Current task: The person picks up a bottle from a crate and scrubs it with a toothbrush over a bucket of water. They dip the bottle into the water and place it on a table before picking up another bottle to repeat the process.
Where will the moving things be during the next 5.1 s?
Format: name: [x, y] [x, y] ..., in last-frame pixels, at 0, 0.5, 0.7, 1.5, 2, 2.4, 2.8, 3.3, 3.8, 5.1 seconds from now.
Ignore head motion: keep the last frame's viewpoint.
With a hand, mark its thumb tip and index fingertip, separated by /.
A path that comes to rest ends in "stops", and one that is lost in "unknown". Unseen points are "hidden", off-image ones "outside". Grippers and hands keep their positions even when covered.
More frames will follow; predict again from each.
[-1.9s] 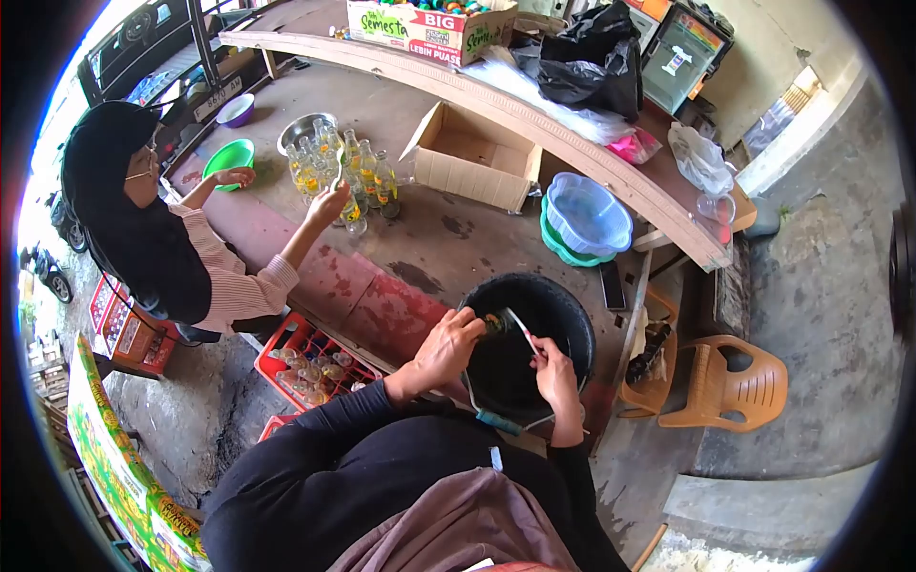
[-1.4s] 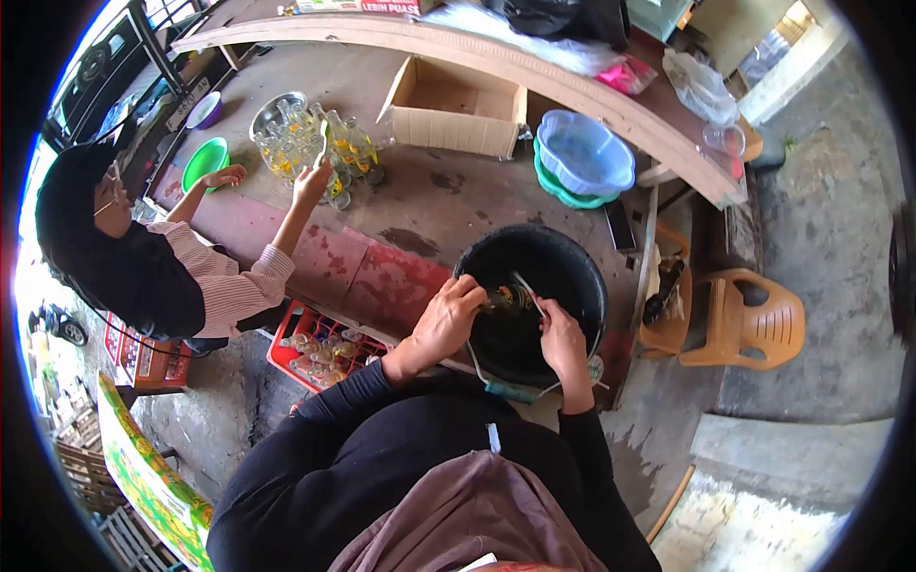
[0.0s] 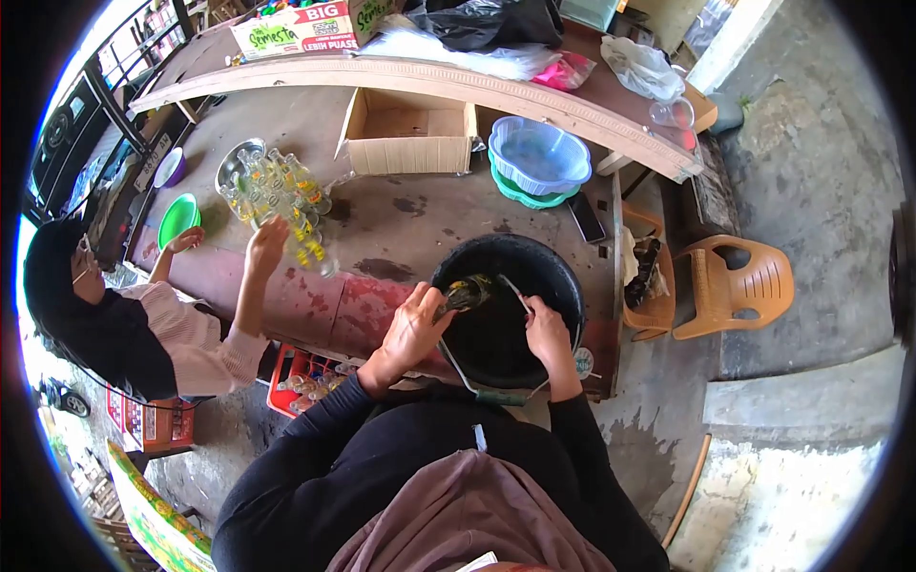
clear glass bottle with yellow label: [464, 295] [464, 303] [466, 302] [462, 290] [468, 292] [480, 293] [481, 295] [488, 303] [486, 303] [501, 308]
pink and white toothbrush: [518, 296] [493, 295] [503, 292] [499, 300] [506, 301] [480, 308] [519, 296] [494, 315] [521, 303] [515, 300]
left hand: [451, 312]/[441, 300] [438, 340]/[449, 330] [442, 333]/[450, 325] [444, 283]/[428, 279] [456, 296]/[444, 278] [451, 309]/[457, 300] [459, 302]/[456, 293] [461, 319]/[461, 300] [468, 313]/[468, 298] [489, 284]/[481, 266]
right hand: [529, 310]/[528, 302] [522, 311]/[510, 298] [527, 306]/[515, 292] [517, 327]/[511, 309] [518, 325]/[516, 308] [509, 332]/[502, 316] [533, 316]/[529, 299] [514, 342]/[508, 323] [535, 323]/[531, 309] [532, 322]/[525, 304]

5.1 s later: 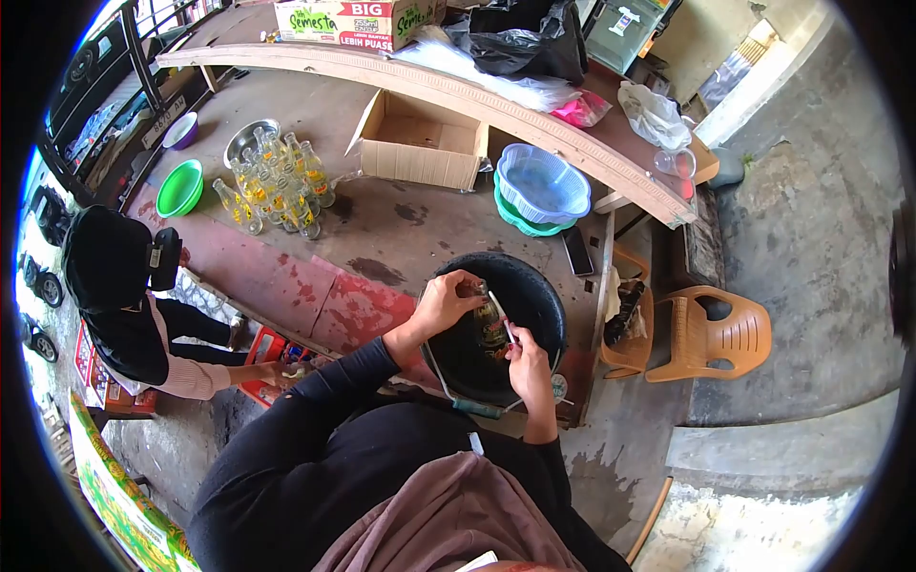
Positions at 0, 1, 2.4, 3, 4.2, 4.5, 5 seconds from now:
clear glass bottle with yellow label: [488, 323] [473, 323] [476, 334] [467, 325] [486, 323] [491, 316] [484, 315]
pink and white toothbrush: [502, 317] [517, 322] [522, 329] [509, 301] [509, 302] [513, 304] [496, 288]
left hand: [480, 298]/[475, 280] [477, 315]/[483, 292] [485, 335]/[494, 315] [480, 316]/[490, 298] [497, 307]/[502, 289] [482, 319]/[483, 302] [496, 303]/[494, 283]
right hand: [515, 340]/[511, 323] [534, 353]/[533, 334] [531, 327]/[531, 322] [522, 282]/[519, 285] [512, 279]/[512, 288] [520, 282]/[516, 288] [497, 273]/[499, 279]

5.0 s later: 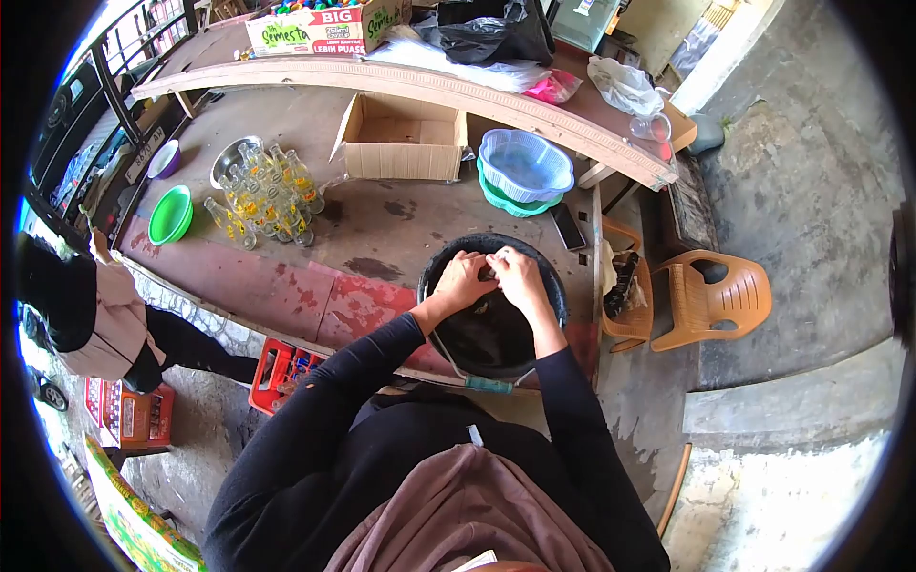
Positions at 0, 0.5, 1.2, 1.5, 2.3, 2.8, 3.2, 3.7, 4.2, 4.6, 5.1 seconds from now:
clear glass bottle with yellow label: [484, 295] [469, 294] [469, 297] [470, 299] [502, 309] [505, 313] [502, 312] [498, 306] stops
pink and white toothbrush: [492, 266] [540, 264] [491, 268] [459, 267] [517, 301] [531, 307] [521, 302] [514, 293] [526, 284] stops
left hand: [494, 282]/[489, 263] [477, 289]/[471, 269] [478, 296]/[470, 270] [480, 299]/[469, 282] [508, 307]/[508, 286] [512, 318]/[513, 299] [509, 318]/[509, 298] [505, 299]/[511, 284] stops
right hand: [491, 251]/[493, 258] [555, 235]/[560, 246] [507, 245]/[510, 248] [459, 255]/[467, 257] [523, 293]/[520, 293] [544, 301]/[541, 303] [534, 287]/[531, 291] [520, 283]/[519, 280] [539, 260]/[539, 265] stops

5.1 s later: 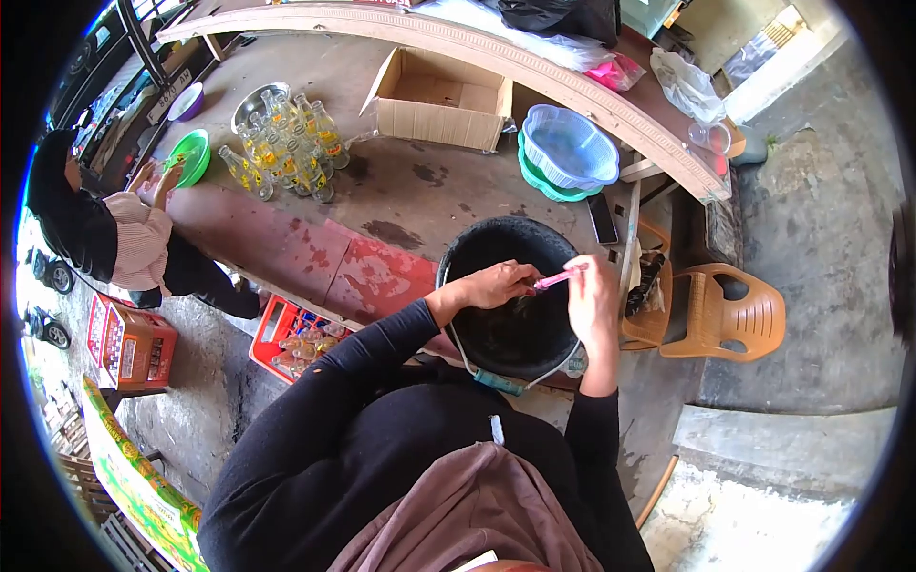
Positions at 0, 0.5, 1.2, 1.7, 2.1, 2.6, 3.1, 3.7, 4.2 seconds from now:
pink and white toothbrush: [554, 279] [540, 291] [558, 279] [536, 286] [556, 281] [542, 284] [543, 288] [540, 287] [553, 284]
right hand: [574, 264]/[573, 263] [552, 271]/[559, 287] [584, 257]/[582, 275] [545, 269]/[548, 276] [591, 257]/[580, 266] [562, 263]/[555, 270] [567, 267]/[562, 275] [560, 273]/[555, 273] [578, 276]/[574, 276]

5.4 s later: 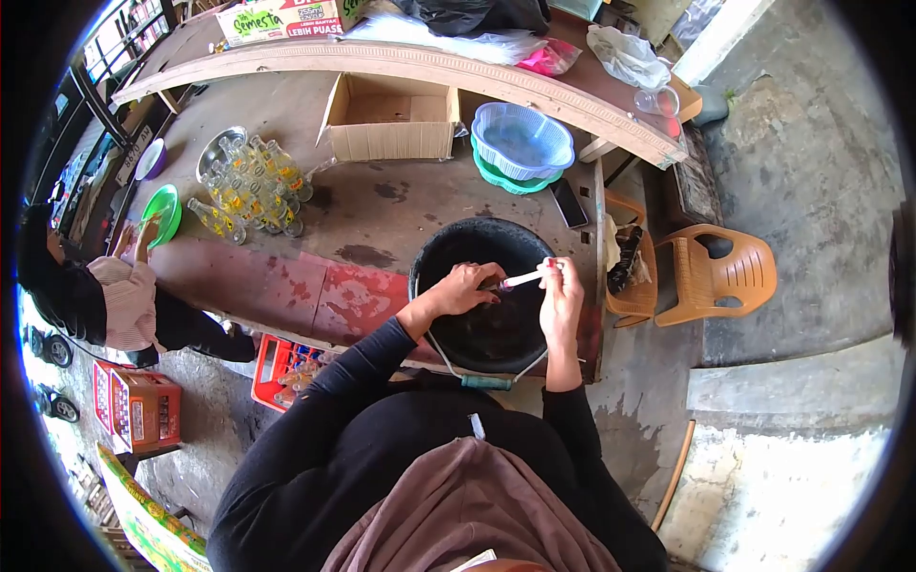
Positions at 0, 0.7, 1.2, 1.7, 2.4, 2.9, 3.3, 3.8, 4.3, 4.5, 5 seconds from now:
clear glass bottle with yellow label: [487, 292] [485, 278] [484, 289] [499, 303] [477, 304] [479, 313] [475, 293] [477, 287] [475, 297] [474, 296] [475, 285]
pink and white toothbrush: [522, 279] [518, 298] [531, 274] [509, 293] [507, 298] [500, 310] [550, 297] [547, 292] [504, 289] [500, 289] [539, 271]
left hand: [494, 299]/[502, 274] [486, 281]/[492, 258] [491, 288]/[496, 265] [495, 307]/[504, 284] [482, 311]/[495, 292] [483, 317]/[497, 298] [479, 296]/[489, 273] [478, 295]/[486, 273] [480, 304]/[490, 280] [479, 303]/[489, 280] [476, 290]/[483, 267]
right hand: [548, 257]/[542, 263] [520, 294]/[521, 292] [564, 264]/[560, 266] [511, 279]/[509, 283] [532, 281]/[530, 283] [517, 294]/[517, 296] [590, 293]/[585, 292] [589, 301]/[582, 301] [528, 273]/[525, 277] [515, 274]/[513, 278] [582, 257]/[576, 263]

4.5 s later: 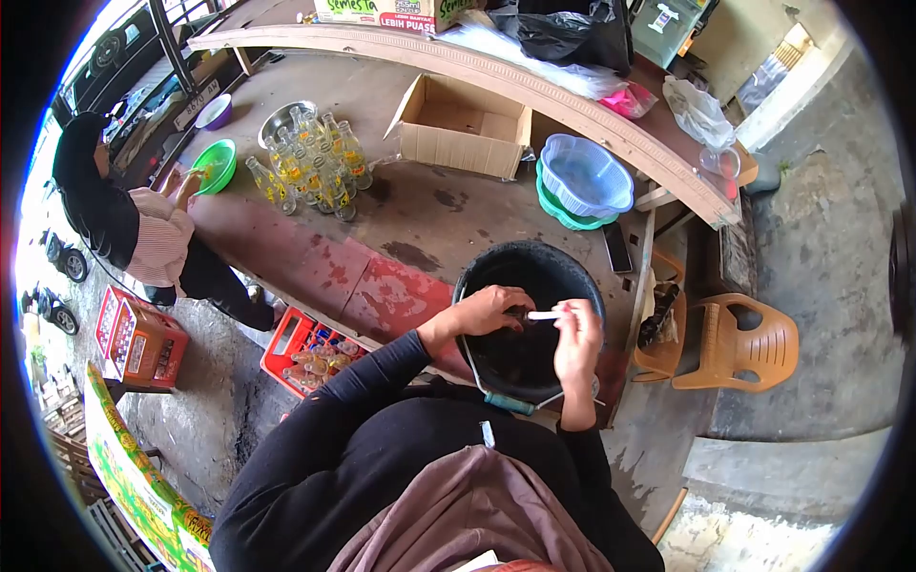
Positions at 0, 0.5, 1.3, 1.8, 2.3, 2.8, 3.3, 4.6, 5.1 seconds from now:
clear glass bottle with yellow label: [515, 317] [519, 306] [521, 315] [513, 320] [515, 312] [517, 314] [513, 316] [519, 296] [519, 284]
pink and white toothbrush: [544, 315] [585, 305] [566, 311] [538, 316] [541, 309] [559, 304] [538, 312] [606, 301] [563, 316]
left hand: [519, 325]/[533, 305] [519, 312]/[530, 290] [522, 323]/[528, 302] [523, 334]/[526, 305] [527, 328]/[528, 302] [523, 329]/[534, 299] [522, 332]/[529, 302] [526, 303]/[529, 279] [519, 300]/[516, 268]
right hand: [562, 303]/[559, 306] [629, 299]/[622, 304] [586, 305]/[586, 307] [550, 303]/[549, 305] [560, 291]/[555, 294] [587, 288]/[580, 289] [554, 296]/[549, 299] [652, 299]/[642, 300] [578, 319]/[580, 318]

